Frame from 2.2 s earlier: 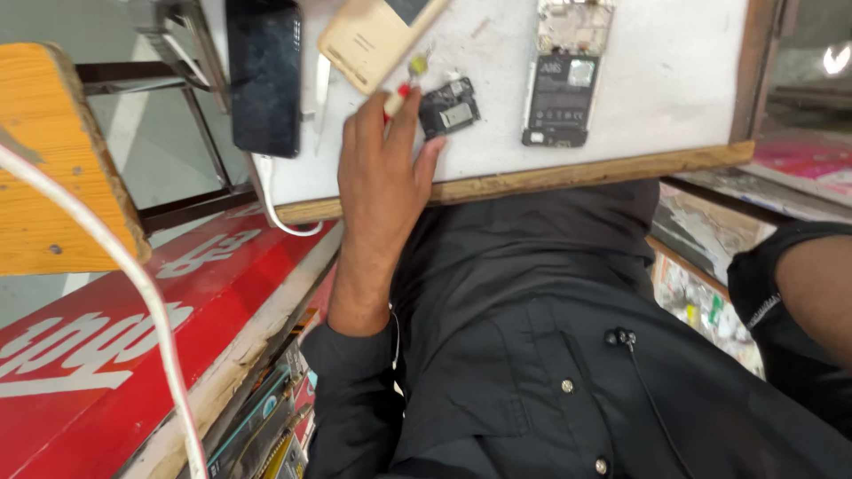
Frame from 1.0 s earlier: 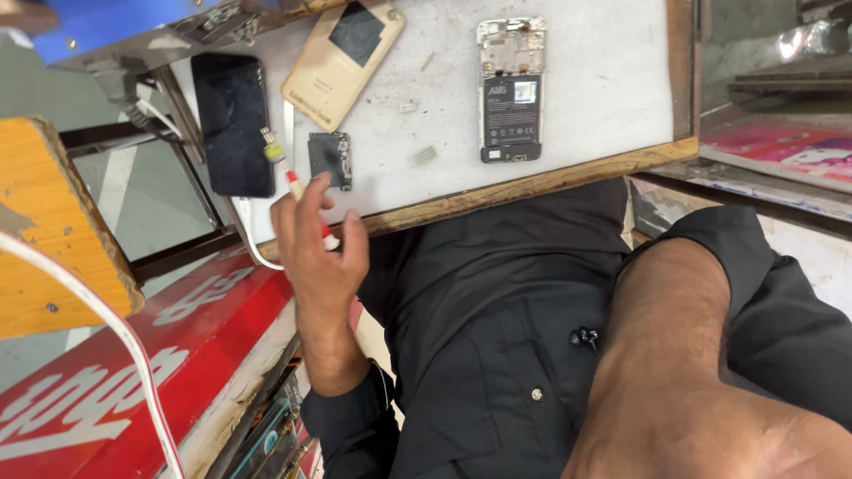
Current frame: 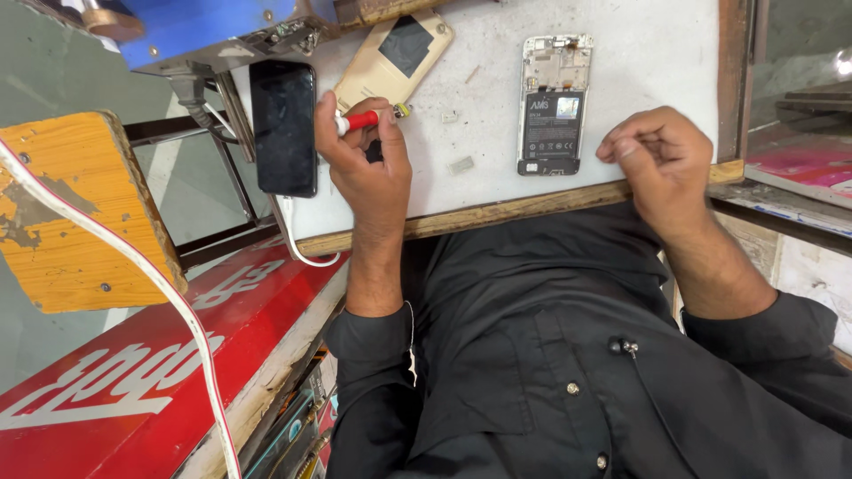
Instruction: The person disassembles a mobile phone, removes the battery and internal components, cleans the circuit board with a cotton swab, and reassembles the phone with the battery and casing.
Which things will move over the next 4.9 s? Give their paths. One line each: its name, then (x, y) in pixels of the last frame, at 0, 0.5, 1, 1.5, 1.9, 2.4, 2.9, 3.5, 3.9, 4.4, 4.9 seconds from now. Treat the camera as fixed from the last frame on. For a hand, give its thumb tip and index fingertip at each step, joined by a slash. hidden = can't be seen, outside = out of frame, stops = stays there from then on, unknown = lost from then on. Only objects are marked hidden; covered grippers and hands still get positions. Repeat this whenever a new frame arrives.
red-handled precision screwdriver: (369, 118) (389, 136) (340, 140) (264, 127) (267, 127) (283, 121) (287, 121) (288, 116) (332, 147) (360, 124) (359, 136)
left hand: (385, 115)/(331, 95) (406, 132)/(344, 115) (362, 132)/(287, 122) (274, 99)/(255, 115) (278, 96)/(262, 109) (288, 93)/(274, 103) (292, 91)/(279, 101) (300, 87)/(285, 96) (355, 127)/(302, 122) (384, 116)/(314, 101) (386, 127)/(323, 112)
right hand: (627, 139)/(625, 139) (577, 152)/(578, 146) (572, 151)/(573, 145) (572, 150)/(572, 146) (568, 155)/(570, 152) (571, 153)/(573, 151) (580, 150)/(581, 144) (582, 150)/(582, 144) (582, 153)/(583, 149) (576, 154)/(578, 154) (573, 155)/(575, 151)

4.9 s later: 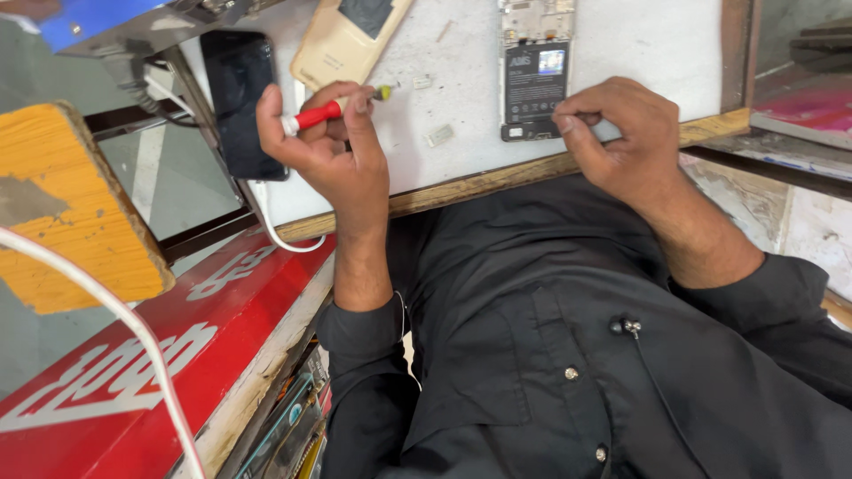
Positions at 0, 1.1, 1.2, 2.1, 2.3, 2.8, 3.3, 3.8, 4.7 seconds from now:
red-handled precision screwdriver: (328, 110) (402, 146) (408, 146) (467, 158) (466, 159) (427, 150) (442, 134) (446, 131) (498, 132)
opened phone body with battery: (537, 61) (537, 61) (536, 62) (537, 63) (537, 63) (531, 42) stops
left hand: (356, 99)/(284, 86) (427, 141)/(359, 121) (437, 143)/(366, 121) (495, 155)/(437, 141) (490, 156)/(433, 145) (456, 143)/(392, 128) (468, 132)/(413, 108) (469, 132)/(422, 108) (514, 142)/(547, 119)
right hand: (563, 115)/(564, 111) (503, 134)/(510, 127) (505, 136)/(512, 128) (516, 138)/(520, 134) (510, 151)/(510, 122) (534, 123)/(530, 107) (540, 131)/(519, 126) (537, 133)/(518, 127) (543, 126)/(534, 119)

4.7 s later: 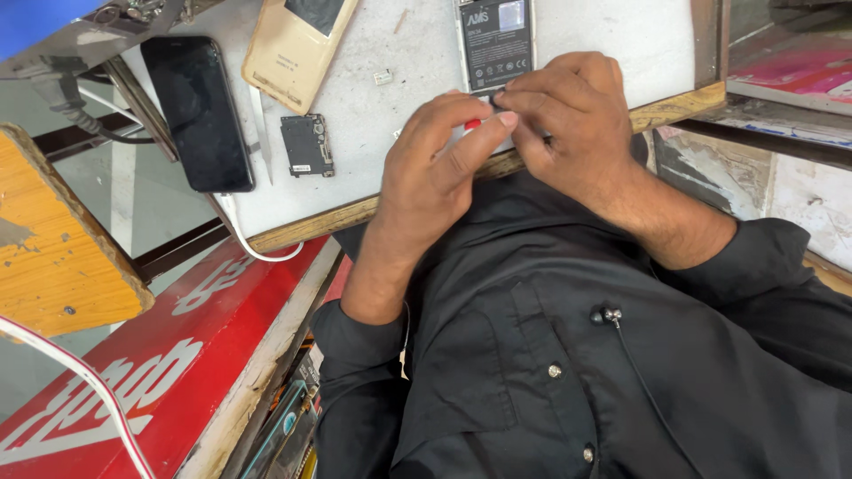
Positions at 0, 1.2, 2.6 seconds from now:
left hand: (485, 134)/(514, 110) (478, 120)/(513, 89) (478, 128)/(499, 95)

